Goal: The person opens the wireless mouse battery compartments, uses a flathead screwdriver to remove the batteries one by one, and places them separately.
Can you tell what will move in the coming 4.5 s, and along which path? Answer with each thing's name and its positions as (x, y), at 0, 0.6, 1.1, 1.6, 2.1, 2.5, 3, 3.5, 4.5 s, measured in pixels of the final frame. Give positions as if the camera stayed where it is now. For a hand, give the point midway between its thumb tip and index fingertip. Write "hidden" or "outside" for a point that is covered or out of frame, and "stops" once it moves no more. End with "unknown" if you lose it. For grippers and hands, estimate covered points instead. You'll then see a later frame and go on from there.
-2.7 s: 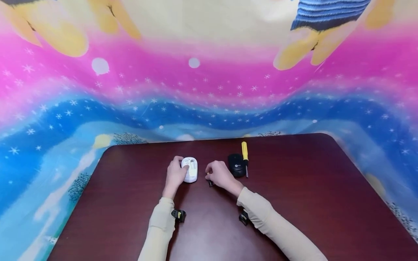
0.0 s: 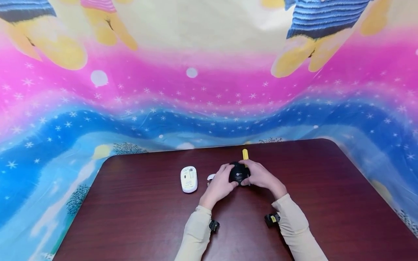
black wireless mouse: (239, 173) (238, 174) (237, 173) (233, 169) (232, 163) (233, 164) (233, 166) stops
left hand: (238, 174) (238, 175) (235, 175) (234, 169) (233, 158) (233, 159) stops
right hand: (243, 173) (241, 175) (240, 173) (236, 169) (236, 156) stops

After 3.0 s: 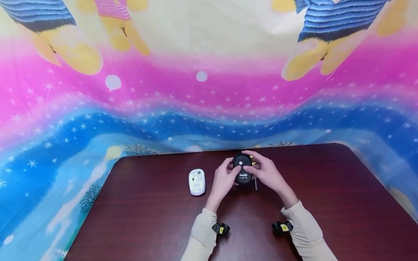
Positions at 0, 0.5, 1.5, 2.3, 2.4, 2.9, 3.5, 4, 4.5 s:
black battery cover: (243, 158) (243, 158) (244, 159) (255, 156) (254, 158) (252, 167) (252, 168) (255, 170) (262, 174)
right hand: (245, 160) (245, 161) (244, 162) (256, 156) (254, 159) (252, 169) (252, 171) (256, 168) (264, 170)

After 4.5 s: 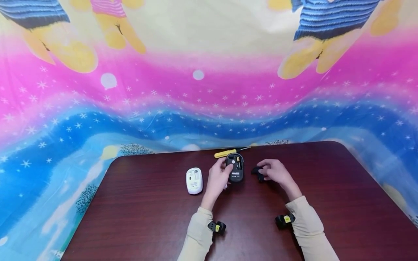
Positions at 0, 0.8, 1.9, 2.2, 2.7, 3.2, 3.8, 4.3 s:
black wireless mouse: (235, 167) (235, 168) (227, 165) (228, 166) (228, 166) (232, 168) (236, 171) (236, 172)
yellow-handled screwdriver: (232, 152) (232, 152) (234, 152) (236, 153) (253, 141) (263, 141) (259, 142) (256, 144)
black and gold battery: (238, 162) (238, 162) (230, 160) (231, 160) (231, 160) (235, 163) (240, 166) (239, 166)
left hand: (234, 162) (233, 162) (225, 160) (226, 160) (226, 161) (231, 162) (235, 165) (235, 163)
right hand: (261, 169) (257, 161) (236, 159) (240, 155) (254, 144) (265, 140) (261, 140) (256, 142)

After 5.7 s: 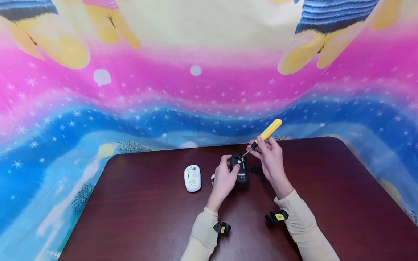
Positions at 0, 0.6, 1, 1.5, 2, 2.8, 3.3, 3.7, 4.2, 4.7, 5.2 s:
black wireless mouse: (240, 169) (241, 170) (239, 167) (233, 163) (233, 164) (234, 165) (234, 166) stops
yellow-handled screwdriver: (262, 138) (266, 141) (268, 141) (272, 144) (277, 152) (280, 167) (281, 170) (282, 171) (281, 173) (283, 176) (283, 176)
left hand: (238, 160) (241, 161) (237, 159) (230, 156) (231, 157) stops
right hand: (260, 137) (265, 138) (267, 138) (271, 139) (277, 148) (281, 165) (282, 166) (283, 168) (281, 163) (249, 152) (240, 158)

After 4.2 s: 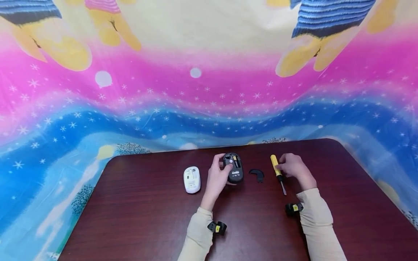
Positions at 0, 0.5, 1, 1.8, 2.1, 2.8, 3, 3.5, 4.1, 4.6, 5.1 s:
black wireless mouse: (234, 167) (235, 167) (235, 167) (237, 169) (237, 169) (235, 169) (235, 168) (236, 168) (238, 170) (238, 172) (238, 175)
black and gold battery: (236, 161) (237, 161) (237, 160) (239, 164) (239, 164) (237, 162) (237, 162) (239, 162) (256, 174) (256, 186) (255, 189)
right hand: (280, 164) (247, 153) (239, 159) (242, 162) (242, 163) (241, 161) (240, 161) (242, 155) (256, 164) (255, 179) (254, 183)

